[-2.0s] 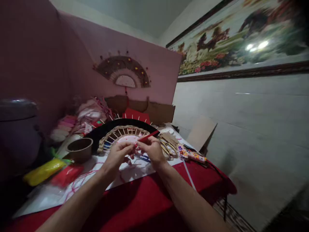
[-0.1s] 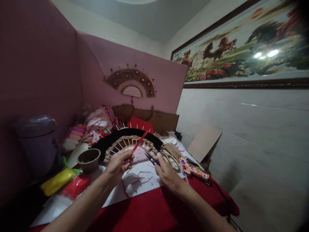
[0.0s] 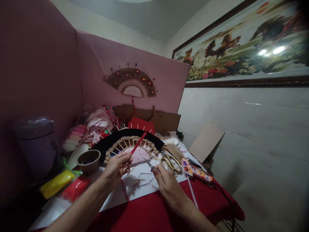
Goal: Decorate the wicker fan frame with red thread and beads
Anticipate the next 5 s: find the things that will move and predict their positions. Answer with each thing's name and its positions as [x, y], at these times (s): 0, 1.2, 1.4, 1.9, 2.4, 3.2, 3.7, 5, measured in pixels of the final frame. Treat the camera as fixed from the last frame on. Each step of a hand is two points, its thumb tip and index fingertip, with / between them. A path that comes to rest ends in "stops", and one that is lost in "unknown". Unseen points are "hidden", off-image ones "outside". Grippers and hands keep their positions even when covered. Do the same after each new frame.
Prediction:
red ribbon strip: [139, 143] [141, 151] [142, 151] [142, 151] [143, 153] [145, 155] [145, 154] [134, 161]
blue thread snips: [152, 168] [137, 166] [137, 166] [137, 166] [138, 167] [139, 168] [139, 167] [147, 174]
left hand: [134, 156]/[132, 156] [133, 160]/[131, 164] [134, 162]/[131, 165] [135, 161]/[132, 165] [135, 162]/[131, 167] [136, 163]/[132, 169] [136, 163]/[134, 167] [138, 163]/[137, 171]
right hand: [154, 168]/[153, 176] [139, 164]/[139, 178] [138, 164]/[140, 177] [137, 166]/[138, 174] [138, 167]/[137, 173] [140, 168]/[138, 173] [140, 167]/[140, 175] [140, 168]/[135, 167]

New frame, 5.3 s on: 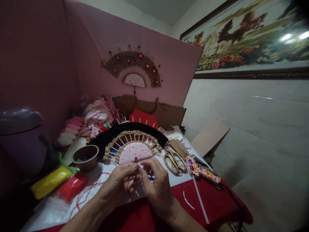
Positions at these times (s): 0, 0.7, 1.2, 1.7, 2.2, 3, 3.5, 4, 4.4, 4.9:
right hand: [143, 169]/[139, 167] [143, 169]/[140, 171] [143, 169]/[140, 171] [142, 170]/[139, 172] [145, 168]/[141, 172] [150, 169]/[142, 168] [143, 172]/[138, 171] [151, 166]/[148, 167] [144, 174]/[139, 170] [150, 168]/[147, 169]

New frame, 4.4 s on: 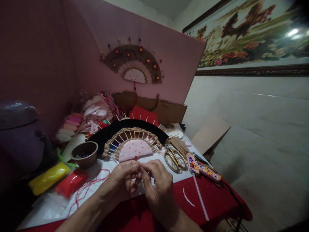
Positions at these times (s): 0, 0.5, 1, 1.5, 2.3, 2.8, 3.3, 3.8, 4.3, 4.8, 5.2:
red ribbon strip: [136, 159] [136, 159] [136, 159] [136, 159] [136, 159] [136, 159] [136, 159] [136, 159] [135, 161] [133, 157] [135, 167]
short red knotted cord: [126, 192] [126, 192] [126, 192] [126, 192] [126, 192] [126, 192] [126, 192] [126, 192] [122, 181] [119, 205] [123, 202]
left hand: [141, 164]/[141, 171] [140, 161]/[142, 165] [140, 162]/[142, 166] [142, 163]/[143, 169] [116, 146]/[118, 147] [110, 144]/[113, 145] [113, 146]/[114, 147] [113, 146]/[114, 147] [113, 147]/[115, 147] [118, 149]/[119, 149] [118, 150]/[120, 150]
right hand: [144, 171]/[139, 167] [150, 165]/[147, 166] [152, 164]/[148, 167] [149, 167]/[145, 169] [160, 164]/[153, 160] [139, 178]/[139, 182] [162, 146]/[166, 146] [135, 186]/[132, 190] [131, 182]/[126, 176] [125, 170]/[125, 168] [129, 199]/[119, 198]

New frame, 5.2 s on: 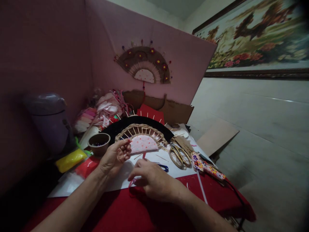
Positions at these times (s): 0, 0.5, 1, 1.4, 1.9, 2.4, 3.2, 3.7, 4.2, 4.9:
red ribbon strip: [144, 156] [144, 157] [144, 146] [144, 148] [144, 146] [144, 150] [143, 149] [143, 151] [143, 155] [143, 155]
short red knotted cord: [134, 184] [133, 175] [143, 176] [151, 176] [150, 180] [151, 179] [152, 179] [151, 178] [154, 177] [149, 166]
left hand: [128, 141]/[130, 142] [128, 141]/[129, 141] [136, 149]/[133, 154] [139, 157]/[140, 157] [153, 167]/[156, 162] [147, 153]/[145, 163] [145, 157]/[145, 161] [139, 152]/[140, 155] [137, 152]/[143, 146] [139, 154]/[141, 159]
right hand: [137, 184]/[129, 182] [129, 172]/[131, 170] [140, 158]/[141, 154] [145, 151]/[142, 151] [157, 142]/[138, 153] [155, 141]/[140, 153] [152, 141]/[141, 154] [140, 159]/[143, 159] [144, 160]/[145, 161] [145, 157]/[146, 155]

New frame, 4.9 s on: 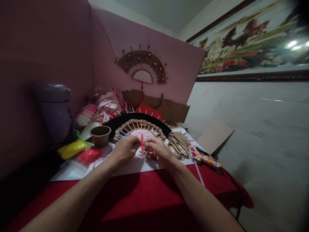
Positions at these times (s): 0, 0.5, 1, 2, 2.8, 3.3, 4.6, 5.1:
short red knotted cord: [149, 153] [136, 149] [140, 155] hidden hidden hidden [136, 149] [136, 149]
left hand: [139, 143]/[141, 148] [131, 140]/[134, 143] [141, 141]/[141, 145] [144, 138]/[138, 149] [142, 138]/[138, 145] [140, 132]/[134, 148] [138, 131]/[137, 142] [131, 150]/[135, 152]
right hand: [144, 144]/[145, 144] [146, 145]/[146, 146] [140, 143]/[139, 143] [142, 142]/[144, 145] [143, 142]/[143, 144] [143, 142]/[144, 144] [144, 141]/[146, 144] [146, 140]/[146, 143]

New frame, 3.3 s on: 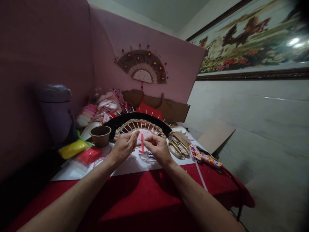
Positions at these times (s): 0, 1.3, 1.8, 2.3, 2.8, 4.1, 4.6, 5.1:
left hand: [139, 132]/[134, 148] [138, 131]/[138, 141] [131, 150]/[135, 152] [142, 140]/[140, 140] [141, 139]/[138, 134] [142, 140]/[141, 136] stops

